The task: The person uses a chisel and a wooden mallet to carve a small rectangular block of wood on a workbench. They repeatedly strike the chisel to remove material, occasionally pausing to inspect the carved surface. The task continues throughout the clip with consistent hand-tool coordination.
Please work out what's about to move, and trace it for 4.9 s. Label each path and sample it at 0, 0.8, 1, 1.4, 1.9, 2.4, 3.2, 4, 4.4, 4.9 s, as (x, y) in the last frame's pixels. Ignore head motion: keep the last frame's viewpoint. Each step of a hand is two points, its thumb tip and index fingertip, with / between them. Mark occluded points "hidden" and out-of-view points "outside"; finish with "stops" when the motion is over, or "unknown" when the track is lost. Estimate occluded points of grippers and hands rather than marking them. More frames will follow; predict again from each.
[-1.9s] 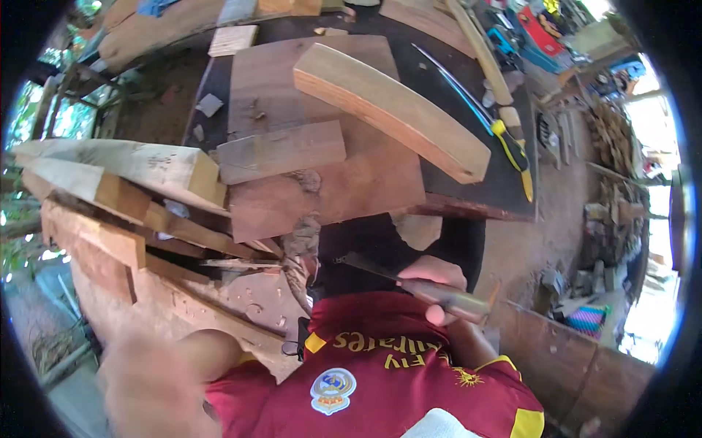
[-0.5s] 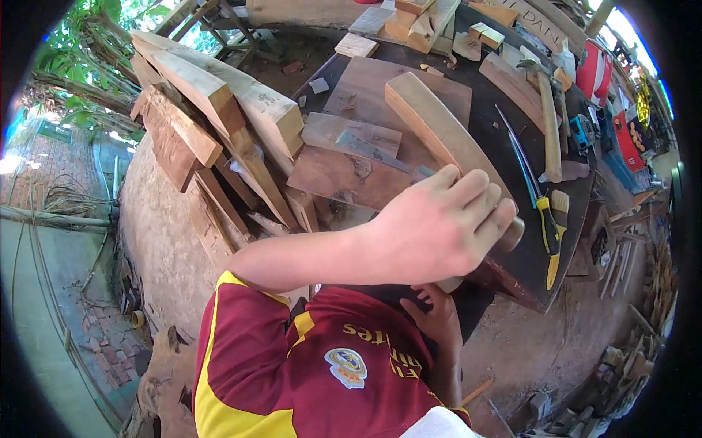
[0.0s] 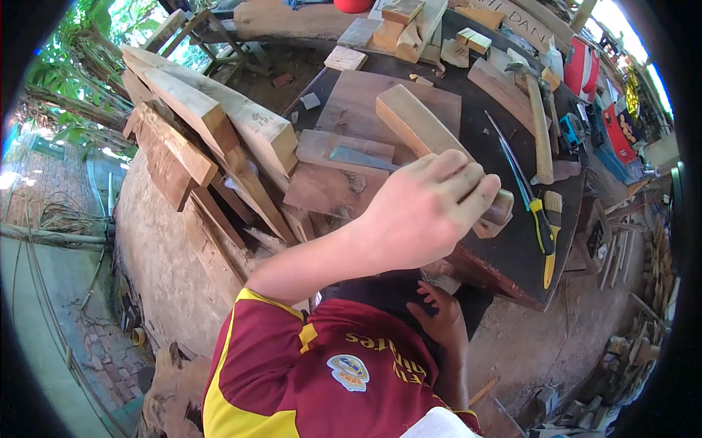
wood-handled chisel: (428, 181) (425, 155) (426, 157) (426, 155) (425, 152) (428, 152) (425, 152) (160, 236) (135, 276) (158, 220)
long wooden mallet bar: (433, 140) (433, 140) (433, 140) (433, 140) (435, 113) (629, 249) (536, 228) (510, 210) (518, 218) (518, 212)
left hand: (462, 216)/(491, 180) (496, 187)/(469, 141) (483, 185)/(461, 145) (461, 165)/(455, 148) (462, 161)/(459, 143) (463, 164)/(458, 145) (460, 165)/(456, 151) outside/(88, 419) unknown
right hand: (411, 308)/(423, 282) (453, 305)/(457, 277) (486, 300)/(486, 272) (488, 212)/(515, 192) (468, 200)/(492, 176) (592, 250)/(621, 256) (477, 275)/(535, 255) (483, 275)/(524, 229) (485, 282)/(524, 237) (486, 280)/(525, 238)

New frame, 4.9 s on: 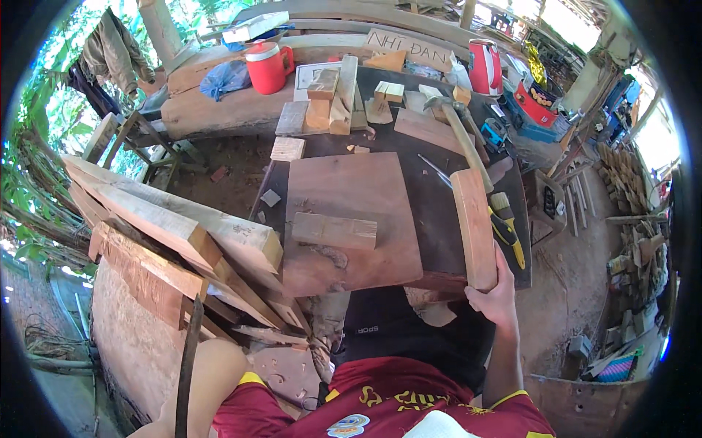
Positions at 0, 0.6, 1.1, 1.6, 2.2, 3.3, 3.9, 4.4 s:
wood-handled chisel: (211, 350) (203, 307) (302, 293) (335, 260) (339, 270) (392, 244) stops
small rectangular wood block: (335, 231) (335, 231) (335, 231) (328, 226) (323, 238) (324, 248) stops

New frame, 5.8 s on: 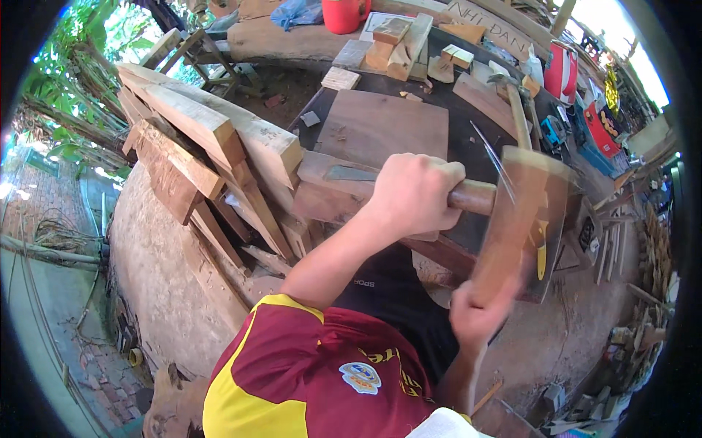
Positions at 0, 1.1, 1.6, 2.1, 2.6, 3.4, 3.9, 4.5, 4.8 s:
wood-handled chisel: (415, 186) (413, 175) (412, 171) (413, 165) (422, 186) (406, 199) (405, 205) (402, 207) (400, 210)
long wooden mallet bar: (516, 227) (544, 272) (597, 309) (574, 280) (550, 267) (573, 300) (560, 299) (543, 304) (491, 281)
left hand: (450, 198)/(446, 185) (448, 188)/(446, 174) (450, 182)/(444, 170) (447, 176)/(441, 161) (455, 197)/(451, 184) (437, 219)/(436, 201) (434, 228)/(433, 211) (433, 226)/(427, 211) (428, 235)/(427, 221)
right hand: (499, 293)/(547, 291) (489, 307)/(536, 292) (556, 294)/(587, 308) (520, 271)/(561, 275) (496, 292)/(544, 283) (525, 308)/(568, 305) (511, 318)/(564, 306) (468, 302)/(529, 309) (423, 306)/(487, 304)

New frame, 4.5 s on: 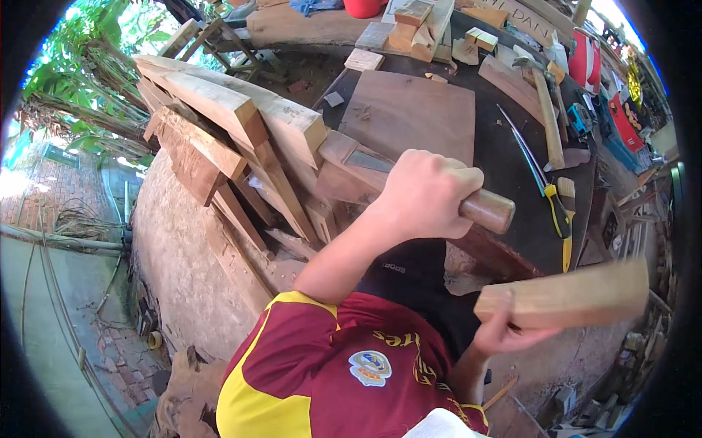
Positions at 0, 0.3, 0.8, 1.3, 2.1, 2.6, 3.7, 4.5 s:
wood-handled chisel: (430, 187) (428, 191) (427, 219) (426, 196) (389, 209) (375, 192) (362, 173) (447, 157)
long wooden mallet bar: (565, 298) (514, 271) (530, 316) (534, 307) (538, 297) (542, 299) (539, 291) (542, 290)
small rectangular wood block: (360, 163) (360, 163) (360, 163) (360, 163) (360, 163) (359, 156) (361, 142) (371, 143)
left hand: (461, 208)/(456, 192) (456, 218)/(455, 203) (452, 256)/(453, 242) (451, 227)/(452, 212) (424, 227)/(426, 208) (409, 196)/(414, 169) (395, 166)/(401, 135) (477, 177)/(487, 158)
right hand: (491, 291)/(551, 303) (445, 294)/(509, 295) (481, 319)/(528, 335) (483, 314)/(531, 327) (491, 305)/(538, 314) (496, 307)/(543, 315) (495, 302)/(540, 309) (495, 299)/(542, 309)

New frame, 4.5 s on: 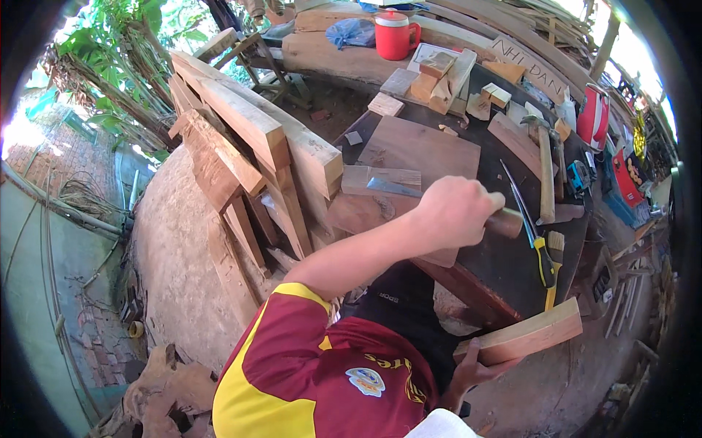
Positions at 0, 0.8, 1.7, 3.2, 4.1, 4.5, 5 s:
wood-handled chisel: (446, 204) (443, 178) (444, 183) (441, 209) (440, 205) (440, 214) (437, 220)
long wooden mallet bar: (524, 335) (530, 331) (561, 242) (530, 274) (555, 308) (547, 292) (542, 316)
left hand: (472, 224)/(483, 208) (474, 187)/(479, 169) (472, 194)/(471, 180) (467, 226)/(471, 214) (469, 219)/(471, 207) (466, 233)/(469, 219) (465, 238)/(468, 225)
right hand: (477, 339)/(522, 353) (485, 336)/(529, 349) (516, 283)/(566, 264) (481, 307)/(533, 291) (496, 305)/(549, 299) (495, 316)/(547, 310) (464, 310)/(497, 279)

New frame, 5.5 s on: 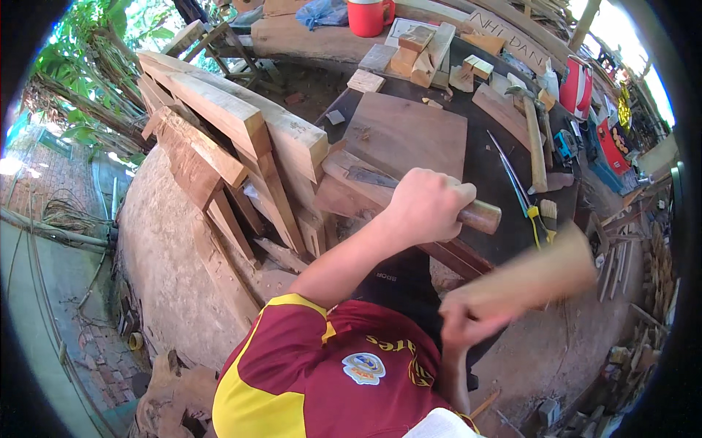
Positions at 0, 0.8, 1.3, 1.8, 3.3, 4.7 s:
wood-handled chisel: (424, 196) (413, 198) (416, 174) (418, 172) (426, 216) (420, 224)
long wooden mallet bar: (523, 283) (509, 281) (470, 226) (462, 179) stops
small rectangular wood block: (361, 178) (361, 178) (361, 178) (379, 168) (369, 177) (395, 169)
left hand: (451, 216)/(451, 202) (441, 220)/(442, 206) (447, 183)/(452, 170) (448, 186)/(454, 171) (453, 232)/(461, 218) (443, 255)/(458, 230)
right hand: (461, 295)/(514, 286) (454, 316)/(504, 299) (470, 277)/(491, 232) (405, 221)/(417, 194) (395, 198)/(407, 172) (401, 205)/(413, 185)

